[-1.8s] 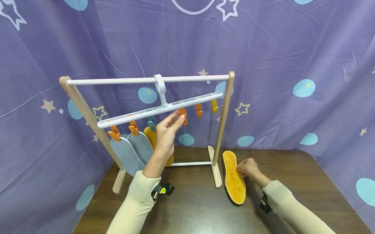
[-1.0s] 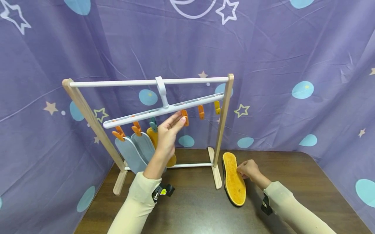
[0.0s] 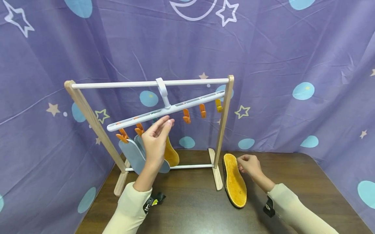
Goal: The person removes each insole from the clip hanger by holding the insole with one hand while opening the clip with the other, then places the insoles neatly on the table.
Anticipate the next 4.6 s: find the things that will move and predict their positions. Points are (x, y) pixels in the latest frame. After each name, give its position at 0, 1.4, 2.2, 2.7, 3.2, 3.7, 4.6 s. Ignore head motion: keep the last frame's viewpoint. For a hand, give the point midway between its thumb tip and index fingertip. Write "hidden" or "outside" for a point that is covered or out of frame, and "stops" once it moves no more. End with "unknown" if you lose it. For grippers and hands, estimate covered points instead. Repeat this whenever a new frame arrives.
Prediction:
yellow fleece insole: (169, 150) (169, 150) (169, 150) (167, 151) (172, 156) stops
left hand: (165, 119) (147, 123) (149, 121) stops
right hand: (233, 161) (194, 142) (170, 142) (166, 146) (168, 148) (169, 150) (169, 152)

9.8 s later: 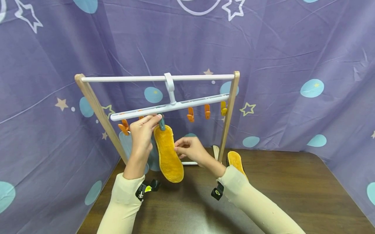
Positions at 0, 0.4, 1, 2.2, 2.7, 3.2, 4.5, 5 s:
yellow fleece insole: (168, 153) (169, 154) (171, 155) (186, 153) (194, 150) (200, 151) (222, 160) (233, 164)
right hand: (169, 149) (170, 149) (171, 150) (187, 149) (196, 146) (201, 146) (224, 156) (235, 160)

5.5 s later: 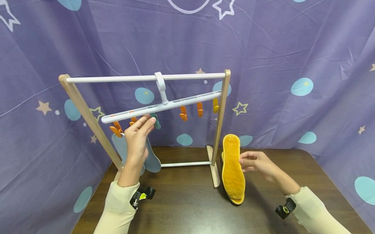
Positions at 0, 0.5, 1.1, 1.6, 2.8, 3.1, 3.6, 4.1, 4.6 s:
yellow fleece insole: (233, 167) (234, 169) (235, 171) (233, 172) (232, 174) stops
right hand: (234, 161) (234, 163) (234, 163) (233, 163) (230, 165) (230, 165) (231, 167) stops

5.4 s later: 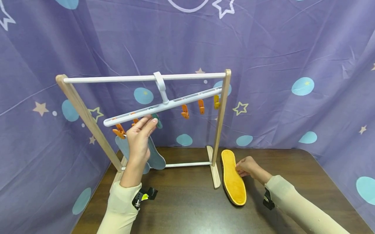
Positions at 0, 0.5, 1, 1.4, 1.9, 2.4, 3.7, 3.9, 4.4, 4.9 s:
left hand: (150, 117) (149, 118) (149, 118) (149, 118) (149, 119) (149, 118) (146, 121) (144, 122) (128, 124) (129, 125)
right hand: (232, 170) (232, 170) (232, 170) (232, 170) (232, 170) (233, 169) (225, 152) (219, 150) (203, 146) (192, 144)

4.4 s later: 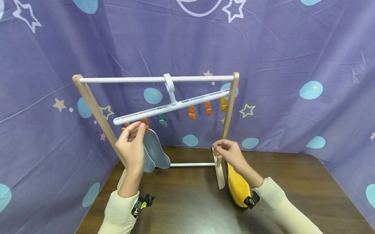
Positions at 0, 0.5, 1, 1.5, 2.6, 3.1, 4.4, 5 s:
gray-blue insole: (155, 150) (155, 150) (155, 150) (155, 150) (161, 151) (161, 155) (159, 161) (160, 161)
right hand: (209, 147) (198, 144) (189, 144) (174, 145) (160, 150) (160, 152) stops

